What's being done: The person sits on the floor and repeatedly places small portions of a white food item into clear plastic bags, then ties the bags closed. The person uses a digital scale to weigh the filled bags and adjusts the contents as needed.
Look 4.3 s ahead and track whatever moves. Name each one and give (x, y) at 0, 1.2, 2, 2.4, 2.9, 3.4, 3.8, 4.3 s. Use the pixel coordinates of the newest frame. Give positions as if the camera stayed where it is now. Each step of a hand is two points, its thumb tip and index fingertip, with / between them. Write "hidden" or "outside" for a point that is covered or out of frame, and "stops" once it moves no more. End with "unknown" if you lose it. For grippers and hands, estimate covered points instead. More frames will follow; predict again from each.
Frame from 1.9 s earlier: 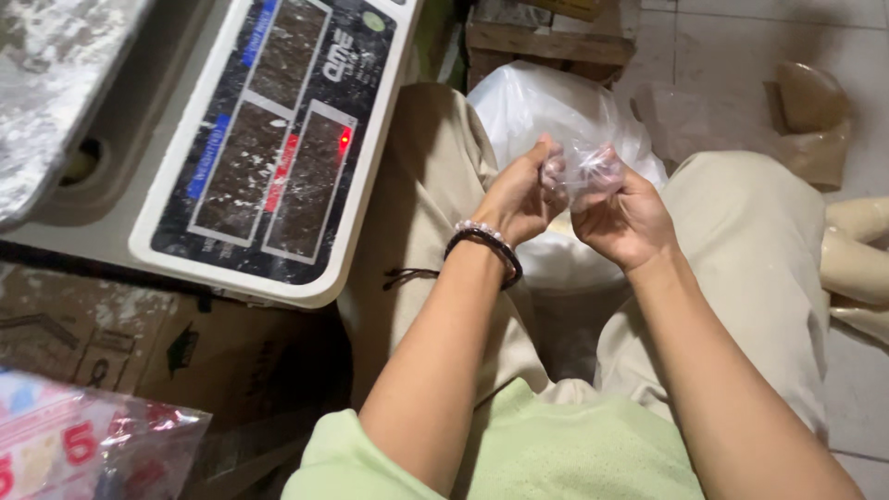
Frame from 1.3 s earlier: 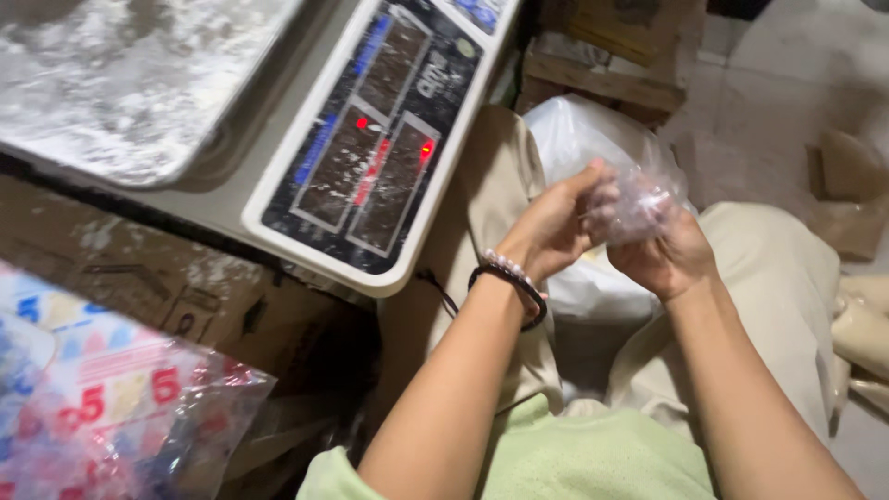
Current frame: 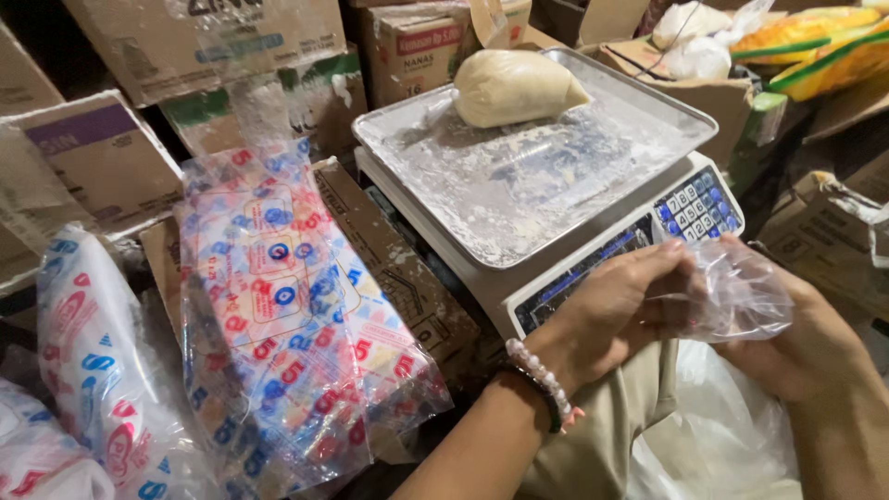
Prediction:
small clear plastic bag: (725, 292) (605, 182) (552, 190) (520, 190) (528, 186) (531, 179) (529, 170) (518, 162)
left hand: (680, 251)/(692, 277) (574, 145)/(600, 177) (538, 194)/(501, 160) (511, 173)/(483, 170) (506, 182)/(500, 181) (489, 197)/(497, 159) (497, 200)/(493, 147) (490, 169)/(489, 161)
right hand: (747, 245)/(709, 248) (607, 182)/(613, 157) (568, 219)/(549, 173) (548, 207)/(530, 167) (529, 222)/(536, 173) (561, 210)/(555, 159) (552, 194)/(563, 144) (535, 211)/(533, 137)

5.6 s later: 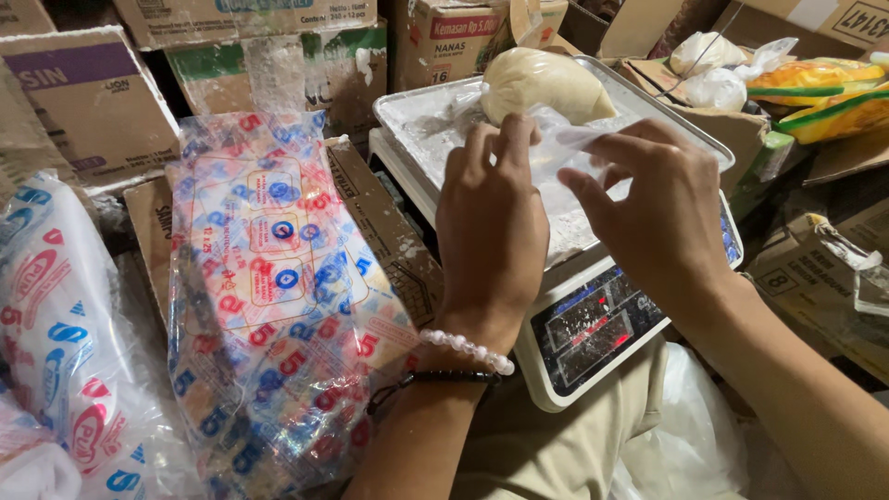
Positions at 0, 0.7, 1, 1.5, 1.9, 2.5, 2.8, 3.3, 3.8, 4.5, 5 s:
small clear plastic bag: (558, 160) (560, 153) (562, 148) (573, 172) (562, 153) (585, 153) (603, 156) (614, 164) (633, 172) (646, 187) (645, 198)
left hand: (516, 173)/(529, 127) (543, 177)/(555, 153) (532, 162)/(541, 139) (544, 170)/(561, 154) (543, 186)/(572, 156) (556, 174)/(575, 133) (584, 194)/(592, 143) (588, 194)/(609, 144) (601, 209)/(632, 161) (634, 241)/(674, 203) (648, 265)/(682, 230)
right hand: (565, 176)/(572, 132) (578, 171)/(558, 132) (586, 167)/(563, 140) (580, 189)/(578, 156) (594, 178)/(582, 161) (624, 187)/(600, 141) (628, 189)/(618, 137) (607, 212)/(630, 147) (620, 223)/(644, 164) (658, 241)/(675, 200) (663, 264)/(685, 227)

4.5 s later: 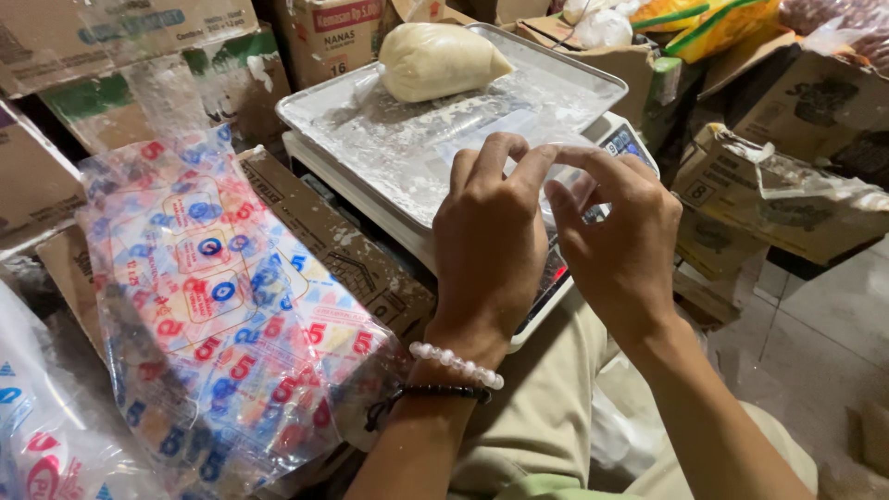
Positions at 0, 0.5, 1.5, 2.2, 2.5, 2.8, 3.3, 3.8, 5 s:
small clear plastic bag: (528, 143) (528, 152) (598, 174) (659, 223) (692, 249) (730, 284) (784, 356) (735, 422) (693, 427)
left hand: (529, 195)/(552, 152) (544, 214)/(563, 174) (602, 230)/(594, 191) (652, 267)/(655, 247) (680, 289)/(687, 273) (710, 314)/(718, 295) (768, 363)/(775, 348) (702, 412)/(741, 395) (676, 434)/(699, 412)
right hand: (552, 190)/(556, 150) (560, 210)/(569, 172) (621, 233)/(631, 200) (667, 284)/(673, 255) (690, 307)/(700, 282) (721, 334)/(736, 317) (768, 388)/(791, 378) (726, 439)/(738, 407) (687, 450)/(701, 420)

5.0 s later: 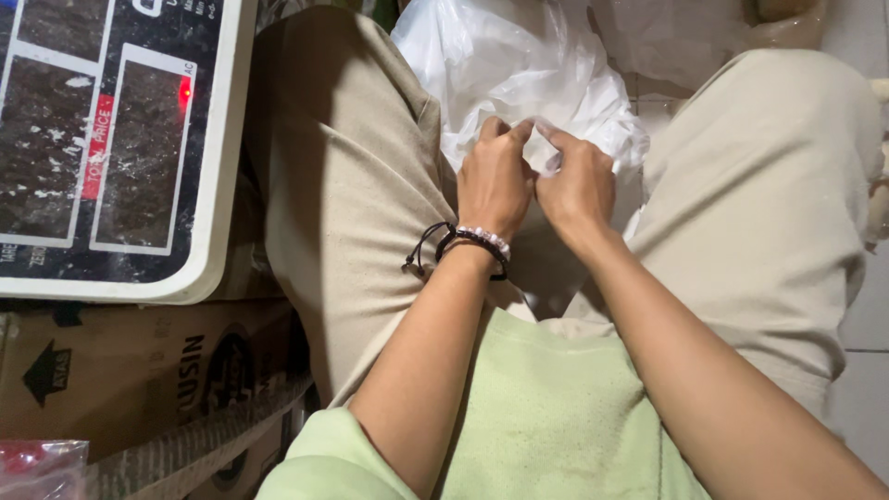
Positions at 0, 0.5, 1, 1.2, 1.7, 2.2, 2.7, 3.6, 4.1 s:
small clear plastic bag: (535, 143) (532, 146) (543, 132) (535, 131) (525, 138) (554, 146) (543, 148) (542, 150) (536, 152)
left hand: (520, 166)/(531, 122) (506, 157)/(524, 120) (537, 135)/(520, 88) (518, 134)/(514, 119) (500, 148)/(497, 113) (540, 155)/(556, 119) (518, 160)/(531, 133) (529, 171)/(533, 126) (524, 165)/(529, 120)
right hand: (541, 172)/(542, 126) (550, 159)/(540, 140) (554, 141)/(537, 131) (546, 143)/(533, 134) (555, 151)/(533, 135) (567, 122)/(551, 154) (560, 162)/(546, 128) (551, 177)/(541, 131) (543, 178)/(533, 139)

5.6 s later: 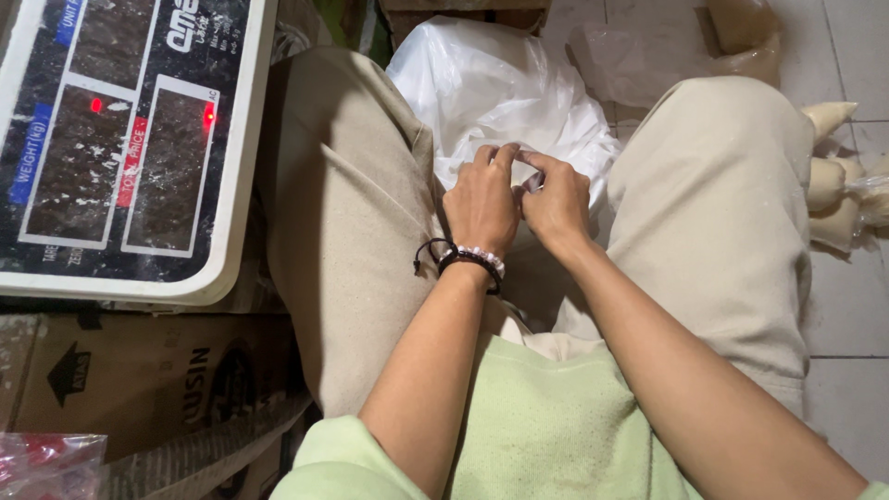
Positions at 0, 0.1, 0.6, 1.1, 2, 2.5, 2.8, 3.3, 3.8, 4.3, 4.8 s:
small clear plastic bag: (522, 169) (522, 171) (523, 171) (524, 172) (524, 172) (524, 173) (523, 174) (521, 171) (519, 163) (525, 142) (516, 138)
left hand: (515, 191)/(514, 146) (516, 192)/(514, 145) (518, 192)/(514, 145) (515, 193)/(515, 147) (514, 193)/(514, 147) (514, 195)/(514, 148) (515, 193)/(514, 149) (515, 189)/(510, 145) (497, 175)/(510, 134) (492, 129)/(503, 109) (484, 132)/(498, 104)
right hand: (525, 192)/(519, 151) (526, 192)/(518, 151) (532, 193)/(519, 155) (525, 192)/(519, 154) (527, 191)/(520, 154) (526, 193)/(518, 155) (531, 192)/(519, 155) (524, 186)/(515, 156) (526, 171)/(521, 134) (537, 137)/(523, 126) (543, 212)/(546, 182)

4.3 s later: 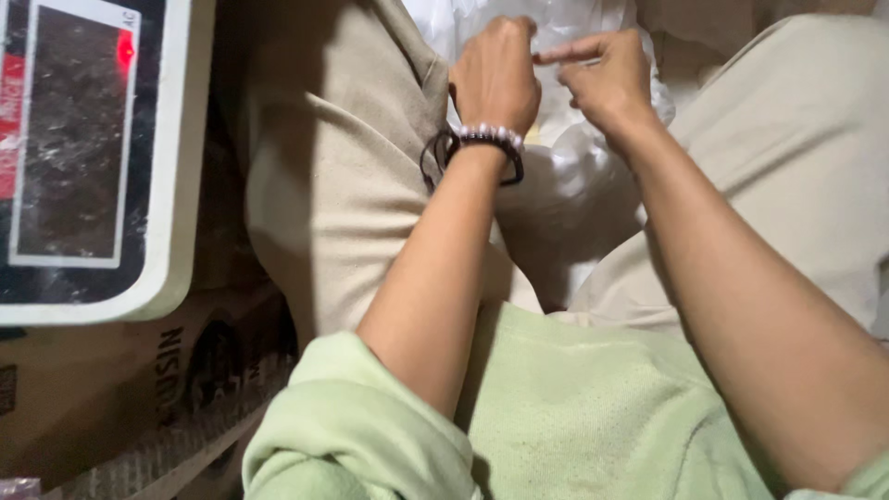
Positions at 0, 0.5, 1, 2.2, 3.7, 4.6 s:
small clear plastic bag: (550, 81) (539, 74) (534, 71) (561, 88) stops
clear plastic scoop cup: hidden (552, 147) (625, 101) (664, 44) (613, 66) (631, 30)
left hand: (510, 61)/(527, 33) (500, 64)/(521, 27) (483, 69)/(503, 26) (531, 107)/(542, 63) (536, 112)/(537, 70) (528, 110)/(534, 67)
right hand: (566, 75)/(550, 58) (560, 163)/(567, 125) (613, 71)/(637, 49) (629, 36)/(689, 7) (605, 56)/(654, 8) (596, 54)/outside

